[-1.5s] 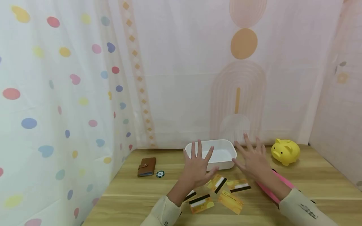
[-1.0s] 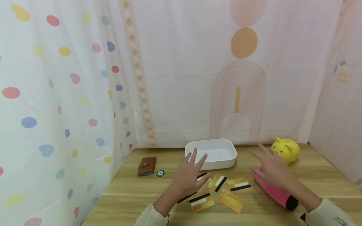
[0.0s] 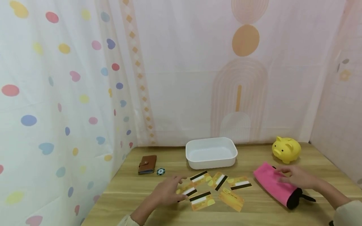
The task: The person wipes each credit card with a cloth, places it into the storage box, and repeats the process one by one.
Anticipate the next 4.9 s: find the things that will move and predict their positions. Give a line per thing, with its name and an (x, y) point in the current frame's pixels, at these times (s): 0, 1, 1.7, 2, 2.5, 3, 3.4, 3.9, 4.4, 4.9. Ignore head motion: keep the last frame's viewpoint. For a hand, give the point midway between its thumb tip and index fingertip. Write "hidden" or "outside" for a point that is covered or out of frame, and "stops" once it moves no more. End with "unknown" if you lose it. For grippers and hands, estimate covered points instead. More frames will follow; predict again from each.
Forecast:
gold credit card: (186, 191) (185, 192) (184, 192) (184, 193) (186, 194) (186, 194) (187, 191) (188, 189) (188, 187) (192, 183)
left hand: (180, 186) (171, 194) (168, 194) (168, 196) (169, 195) (169, 193) (170, 189) (172, 186) (172, 183) (176, 178)

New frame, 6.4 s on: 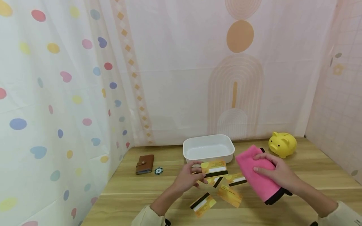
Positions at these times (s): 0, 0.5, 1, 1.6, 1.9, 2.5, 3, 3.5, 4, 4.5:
pink cloth with black trim: (260, 174) (254, 175) (246, 174) (241, 175) (238, 174) (235, 174) (235, 171) (236, 171) (239, 172) (242, 171)
gold credit card: (214, 169) (218, 169) (218, 170) (218, 174) (218, 174) hidden hidden (219, 173) (219, 171) (222, 171)
left hand: (196, 167) (200, 171) (204, 172) (209, 174) (210, 174) (212, 174) (211, 170) (210, 171) (209, 173) (208, 174)
right hand: (245, 162) (239, 161) (230, 163) (224, 166) (222, 166) (220, 167) (220, 166) (222, 166) (224, 166) (229, 166)

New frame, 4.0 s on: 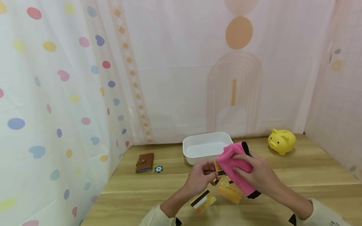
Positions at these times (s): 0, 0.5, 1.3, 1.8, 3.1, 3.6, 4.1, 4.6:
pink cloth with black trim: (238, 169) (242, 169) (249, 167) (251, 166) (253, 168) stops
right hand: (224, 164) (228, 163) (235, 162) (236, 160) (238, 162) stops

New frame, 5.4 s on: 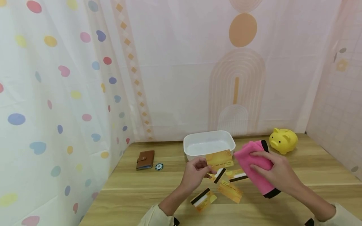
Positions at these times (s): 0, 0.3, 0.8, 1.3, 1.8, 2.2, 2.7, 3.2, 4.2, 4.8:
pink cloth with black trim: (257, 168) (255, 168) (247, 168) (239, 166) (235, 168) (233, 170) (234, 170) (239, 168) (247, 165) (251, 165)
gold credit card: (219, 160) (220, 161) (218, 162) (217, 164) hidden hidden hidden (220, 169) (222, 166) (220, 160)
left hand: (202, 166) (204, 168) (206, 168) (208, 169) (212, 170) (213, 172) (211, 172) (210, 173) (206, 172) (202, 166)
right hand: (241, 161) (240, 161) (231, 161) (225, 161) (220, 163) (219, 166) (221, 166) (226, 164) (232, 159) (236, 158)

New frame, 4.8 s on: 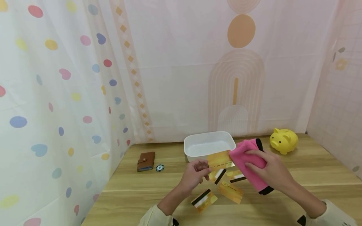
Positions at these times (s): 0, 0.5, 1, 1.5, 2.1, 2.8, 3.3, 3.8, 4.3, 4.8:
gold credit card: (221, 161) (210, 154) (201, 150) stops
left hand: (202, 167) (193, 158) (187, 153) (185, 151) (184, 151) (188, 168) (187, 173) (186, 174) stops

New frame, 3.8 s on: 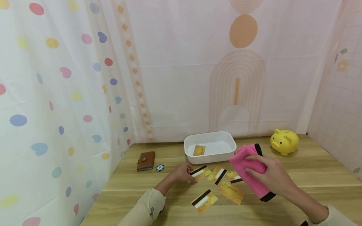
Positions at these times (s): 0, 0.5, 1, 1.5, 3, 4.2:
pink cloth with black trim: (252, 171) (252, 171) (251, 172) (251, 172) (247, 177) (242, 174)
gold credit card: (201, 173) (200, 175) (199, 175) (198, 171) (216, 164) (216, 164)
left hand: (186, 174) (184, 178) (184, 176) (183, 171) (199, 167) (206, 170)
right hand: (236, 165) (236, 165) (235, 165) (235, 166) (230, 169) (226, 166)

